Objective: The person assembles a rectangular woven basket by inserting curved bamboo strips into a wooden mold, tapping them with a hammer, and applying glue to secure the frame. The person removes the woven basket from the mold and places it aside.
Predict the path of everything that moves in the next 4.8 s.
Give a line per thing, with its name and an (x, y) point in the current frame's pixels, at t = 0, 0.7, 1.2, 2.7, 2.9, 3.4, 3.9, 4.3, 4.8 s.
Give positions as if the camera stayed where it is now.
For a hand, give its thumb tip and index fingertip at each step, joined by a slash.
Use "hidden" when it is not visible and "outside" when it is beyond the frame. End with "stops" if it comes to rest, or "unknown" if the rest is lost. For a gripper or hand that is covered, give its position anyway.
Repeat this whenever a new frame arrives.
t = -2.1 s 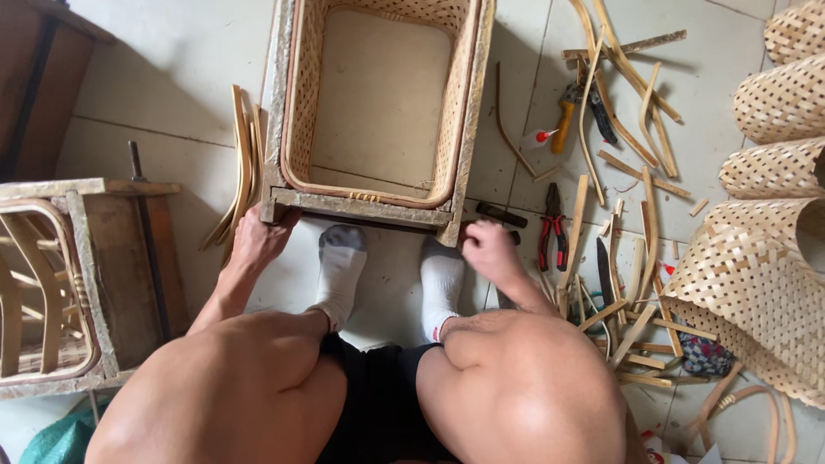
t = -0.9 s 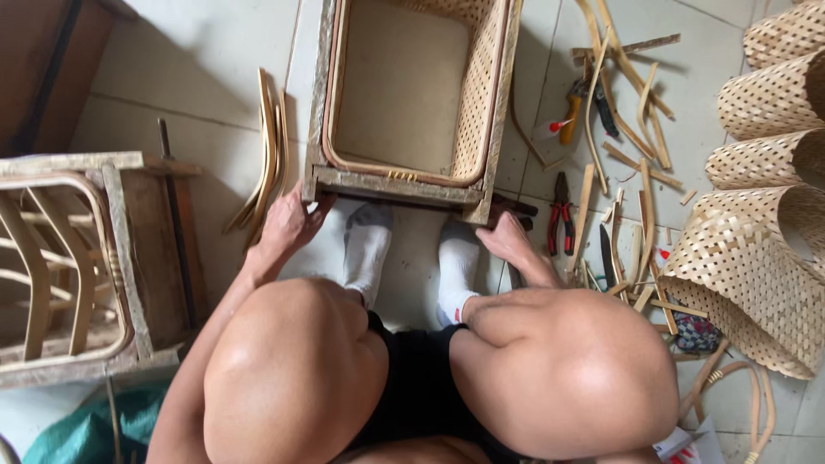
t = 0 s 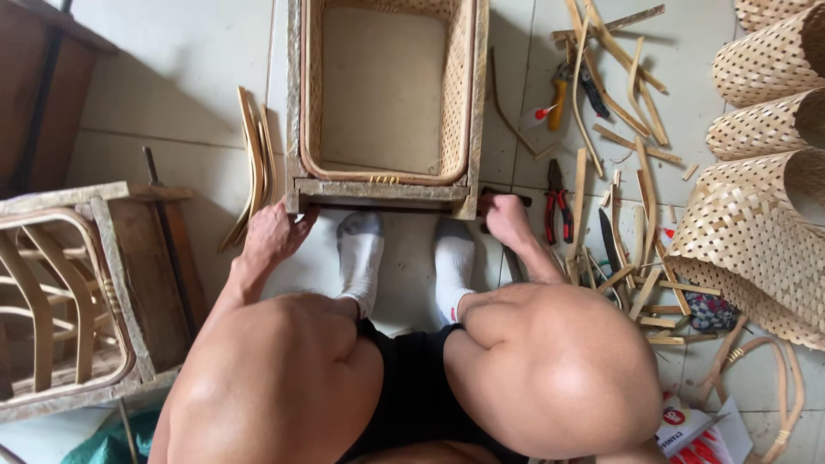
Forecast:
rectangular wooden mold: (384, 88) (381, 87) (383, 89) (399, 59) (402, 60) (400, 61) (398, 57) (385, 55) (386, 49)
ball-peen hammer: (513, 266) (513, 266) (526, 257) (468, 101) outside outside outside outside outside
left hand: (316, 211)/(300, 207) (319, 212)/(308, 209) (314, 213)/(303, 212) (346, 201)/(311, 158) (344, 209)/(311, 163) (343, 213)/(311, 161) (340, 212)/(308, 159) (337, 211)/(302, 158) (334, 212)/(300, 161)
right hand: (490, 210)/(492, 216) (486, 206)/(478, 195) (510, 348)/(523, 343) (448, 99)/(438, 108) outside outside outside outside outside

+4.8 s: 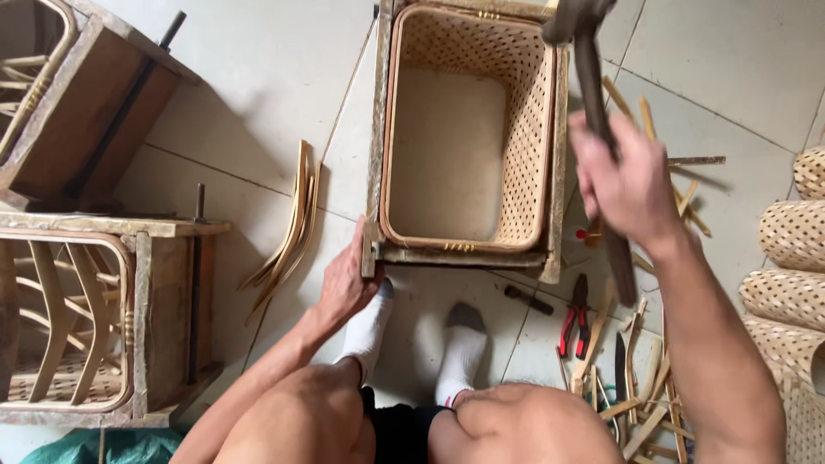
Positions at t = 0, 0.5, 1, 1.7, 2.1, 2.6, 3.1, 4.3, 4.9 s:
rectangular wooden mold: (467, 134) (481, 157) (452, 145) (464, 151) (466, 151) (463, 148) (460, 151) (450, 131) (467, 140)
ball-peen hammer: (599, 129) (515, 371) (521, 361) stops
wooden-handled knife: (651, 396) (651, 396) (651, 396) (680, 368) (540, 237) (482, 13) (373, 17) hidden (489, 275)
left hand: (375, 271)/(357, 216) (389, 272)/(374, 223) (384, 260)/(370, 230) (375, 270)/(377, 222) (376, 274)/(382, 224) (383, 281)/(389, 229) (387, 281)/(394, 229) (379, 275)/(386, 221) (388, 279)/(369, 226)
right hand: (581, 133)/(570, 128) (513, 368)/(518, 353) (573, 363)/(576, 355) (682, 354)/(683, 350) (540, 228)/(522, 207) (454, 45)/(455, 43) (387, 57)/(411, 54) (426, 16)/(427, 11) (461, 274)/(446, 249)

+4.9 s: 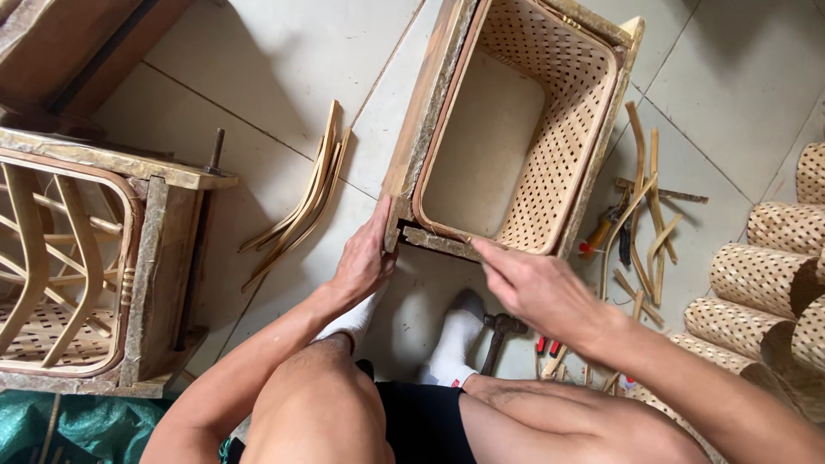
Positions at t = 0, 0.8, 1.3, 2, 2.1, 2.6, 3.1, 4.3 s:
rectangular wooden mold: (508, 131) (522, 166) (520, 173) (527, 176) (527, 178) (517, 154) (516, 140) (522, 153)
wooden-handled knife: (528, 277) (507, 352) (496, 335) (700, 340) (712, 346) (645, 360) (582, 372) hidden
left hand: (389, 255)/(384, 195) (428, 298)/(424, 247) (439, 307)/(423, 243) (416, 287)/(406, 220) (411, 277)/(405, 212) (380, 246)/(378, 185) (365, 236)/(364, 180) (417, 117)/(419, 83)
right hand: (491, 269)/(479, 240) (482, 309)/(471, 307) (485, 308)/(484, 298) (672, 324)/(676, 295) (695, 335)/(700, 313) (561, 378)/(570, 367) (446, 243)/(452, 229) (532, 197)/(568, 166)

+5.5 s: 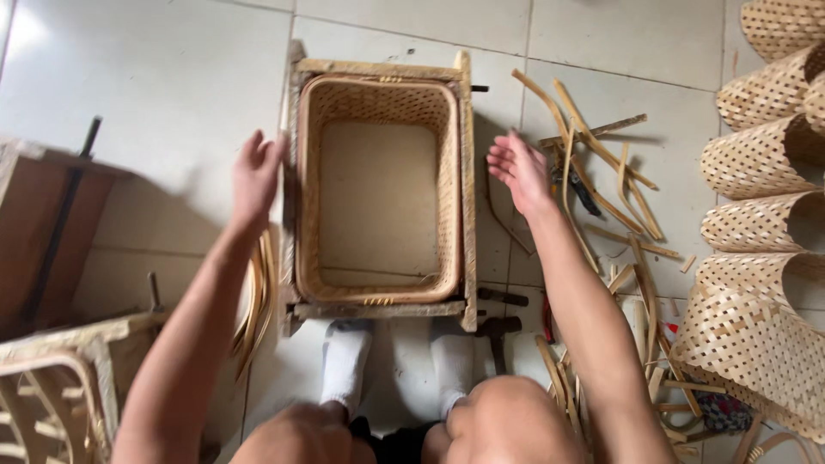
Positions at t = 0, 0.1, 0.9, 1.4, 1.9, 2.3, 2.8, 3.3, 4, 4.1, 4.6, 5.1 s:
rectangular woven bamboo basket: (379, 191) (379, 191) (379, 191) (379, 191) (379, 191) (379, 191) (382, 194) (382, 191) (385, 181) (385, 196) (383, 167) (383, 143)
rectangular wooden mold: (379, 193) (379, 193) (388, 161) (381, 163) (372, 172) (373, 155) (363, 198) stops
left hand: (283, 143)/(263, 134) (261, 110)/(258, 122) (284, 39)/(292, 78) (285, 38)/(298, 75) (290, 37)/(288, 62) (279, 24)/(286, 52) (307, 224)/(287, 184) (301, 241)/(291, 194) (308, 217)/(288, 159) (305, 222)/(288, 167) (298, 196)/(301, 158) (306, 187)/(306, 154)
right hand: (503, 140)/(497, 139) (494, 124)/(495, 110) (472, 82)/(455, 69) (466, 76)/(452, 75) (438, 36)/(436, 37) (439, 30)/(447, 36) (460, 220)/(470, 168) (463, 222)/(475, 179) (466, 218)/(462, 194) (464, 217)/(459, 201) (462, 209)/(460, 186) (465, 196)/(460, 171)

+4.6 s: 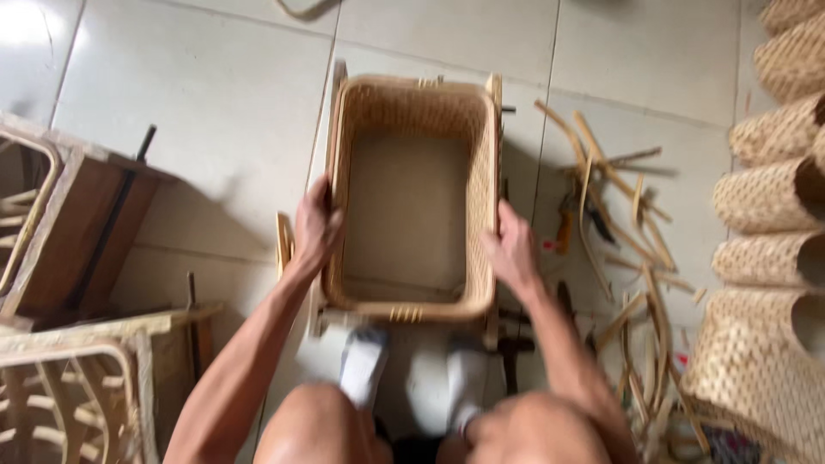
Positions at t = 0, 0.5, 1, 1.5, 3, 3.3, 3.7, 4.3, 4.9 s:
rectangular woven bamboo basket: (412, 198) (416, 175) (425, 169) (423, 210) (484, 138) (528, 141) (482, 150) (474, 201) (492, 175)
left hand: (330, 221)/(336, 186) (340, 213)/(343, 182) (347, 200)/(340, 159) (348, 200)/(340, 156) (267, 156)/(331, 124) (309, 191)/(322, 153) (326, 182)/(356, 162) (358, 142)/(395, 150) (371, 126)/(395, 131)
right hand: (485, 241)/(484, 219) (489, 229)/(484, 206) (494, 214)/(492, 201) (495, 213)/(494, 200) (602, 226)/(624, 188) (622, 237)/(650, 196) (586, 235)/(606, 196) (595, 186)/(575, 171) (573, 224)/(540, 208)

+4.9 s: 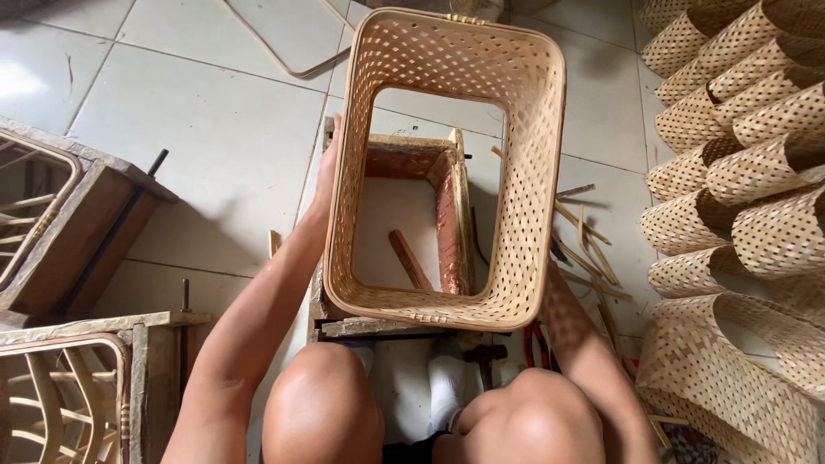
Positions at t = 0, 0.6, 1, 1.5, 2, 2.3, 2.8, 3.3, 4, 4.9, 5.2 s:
rectangular woven bamboo basket: (445, 168) (420, 162) (470, 156) (484, 138) (495, 111) (504, 120) (555, 95) (537, 122) stops
rectangular wooden mold: (393, 238) (393, 238) (393, 238) (393, 238) (393, 238) (393, 238) (393, 238) (361, 217) (364, 217) (371, 203) (375, 211)
left hand: (343, 127)/(362, 136) (351, 155)/(368, 173) (334, 147)/(367, 145) (370, 193)/(363, 162) (386, 165)/(375, 131) (394, 184)/(374, 140) (248, 267)/(245, 264) (303, 351)/(278, 313) (310, 325)/(295, 304) (337, 315)/(281, 258) (258, 277)/(252, 262)
right hand: (514, 212)/(487, 201) (520, 181)/(492, 174) (541, 195)/(513, 192) (547, 176)/(529, 176) (527, 246)/(521, 230) (538, 228)/(530, 218) (568, 144)/(565, 143) (516, 174)/(510, 166) (428, 328)/(435, 302) (425, 322)/(449, 299) (425, 328)/(440, 305)

